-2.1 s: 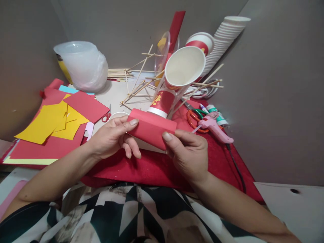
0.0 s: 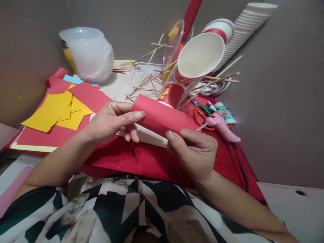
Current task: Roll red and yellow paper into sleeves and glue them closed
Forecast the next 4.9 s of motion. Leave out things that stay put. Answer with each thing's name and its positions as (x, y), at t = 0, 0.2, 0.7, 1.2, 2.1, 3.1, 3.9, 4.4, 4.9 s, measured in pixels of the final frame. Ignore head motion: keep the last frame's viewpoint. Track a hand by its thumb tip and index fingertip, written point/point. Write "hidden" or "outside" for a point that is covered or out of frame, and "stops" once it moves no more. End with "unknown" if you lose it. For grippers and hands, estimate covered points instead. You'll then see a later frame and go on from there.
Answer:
red paper strip: (159, 117) (158, 111) (157, 113) (156, 114) (155, 112) (148, 112) (150, 108) (150, 110) (152, 112)
left hand: (149, 115)/(144, 124) (146, 114)/(143, 121) (150, 118)/(147, 119) (149, 118)/(147, 123) (152, 121)/(143, 130) (145, 119)/(140, 131) (143, 118)/(145, 114) (143, 118)/(138, 132) (146, 119)/(139, 131)
right hand: (165, 133)/(170, 150) (163, 130)/(167, 147) (163, 129)/(166, 143) (162, 131)/(164, 143) (162, 128)/(166, 142) (160, 127)/(162, 137) (163, 126)/(163, 130) (162, 128)/(164, 133) (163, 128)/(166, 134)

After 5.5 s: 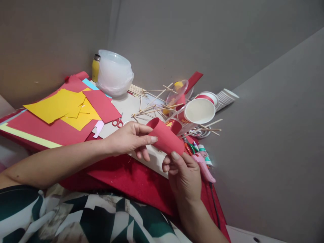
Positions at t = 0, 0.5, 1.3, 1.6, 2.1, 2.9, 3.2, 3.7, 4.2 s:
red paper strip: (166, 137) (166, 136) (174, 137) (176, 142) (171, 124) (168, 124) (169, 125) (166, 127) (169, 131)
pink hot glue gun: (203, 167) (203, 167) (203, 167) (203, 167) (203, 167) (201, 158) (211, 157) (241, 168) (256, 182)
left hand: (167, 142)/(152, 146) (165, 136)/(158, 139) (162, 148)/(165, 154) (160, 156)/(161, 165) (160, 134)/(158, 138) (162, 127)/(157, 126) (164, 130)/(160, 128) (163, 130)/(160, 129) (164, 134)/(162, 134)
right hand: (171, 152)/(169, 159) (173, 152)/(170, 150) (177, 154)/(170, 157) (177, 159)/(167, 157) (188, 152)/(182, 140) (200, 159)/(206, 153) (206, 157)/(214, 152) (252, 168)/(236, 163) (240, 192)/(211, 173)

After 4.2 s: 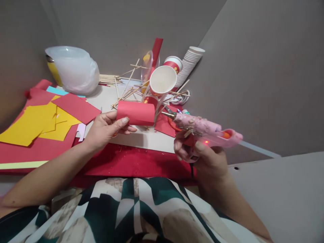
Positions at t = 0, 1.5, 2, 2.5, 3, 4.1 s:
red paper strip: (136, 113) (135, 110) (135, 120) (141, 136) (158, 150) (156, 135)
pink hot glue gun: (205, 130) (192, 124) (192, 122) (192, 120) (191, 118) (211, 136)
left hand: (131, 119)/(133, 118) (136, 126)/(139, 125) (137, 143)/(147, 139) (145, 180)/(150, 169) (151, 195)/(154, 195) (144, 146)/(141, 154)
right hand: (196, 142)/(179, 136) (177, 133)/(169, 132) unknown

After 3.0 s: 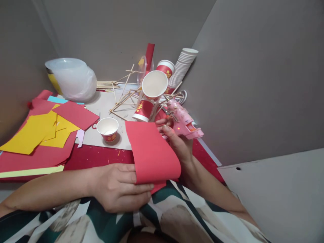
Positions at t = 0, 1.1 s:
red paper strip: (152, 154) (151, 138)
pink hot glue gun: (183, 121) (202, 138)
left hand: (146, 200)/(149, 200) (139, 150)/(137, 158)
right hand: (162, 125)/(159, 124) (169, 133)/(167, 132)

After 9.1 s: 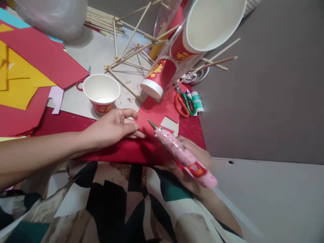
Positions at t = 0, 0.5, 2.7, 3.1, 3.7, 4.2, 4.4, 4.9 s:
red paper strip: (151, 118) (152, 118) (151, 119) (151, 121) (147, 125) (151, 124) (153, 122) (138, 133)
pink hot glue gun: (182, 155) (169, 154) hidden (207, 136) (187, 128) (189, 133) stops
left hand: (141, 126)/(141, 123) (140, 129)/(144, 127) (143, 131)/(142, 128) (143, 133)/(139, 133) (139, 134)/(136, 137) (140, 129)/(138, 131) (142, 138)/(146, 126) (9, 37)/(1, 23)
right hand: (161, 158)/(163, 153) (151, 159)/(153, 153) unknown

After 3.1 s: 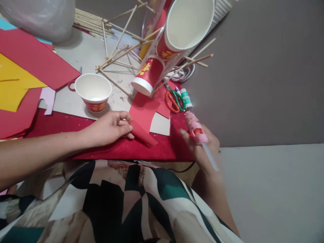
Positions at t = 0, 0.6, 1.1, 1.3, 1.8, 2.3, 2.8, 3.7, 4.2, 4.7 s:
red paper strip: (142, 116) (138, 120) (142, 119) (144, 116) (129, 126) stops
pink hot glue gun: (195, 128) (178, 123) (180, 128) (180, 128) (180, 128) (180, 128) (180, 128) (180, 128) hidden hidden
wide red paper sheet: (37, 59) (37, 59) (37, 59) (37, 59) (37, 59) (48, 72) (24, 51) (136, 99) (167, 97) (161, 103)
left hand: (136, 128)/(132, 128) (132, 130)/(129, 133) (133, 125)/(131, 127) (134, 132)/(138, 121) outside (21, 65)/(1, 48) outside (121, 66)/(132, 25) outside outside
right hand: (180, 131)/(186, 129) (175, 127)/(179, 124) (148, 141)/(145, 134) (150, 133)/(146, 135) (142, 157)/(134, 145) (137, 140)/(128, 129) (137, 132)/(130, 124) unknown

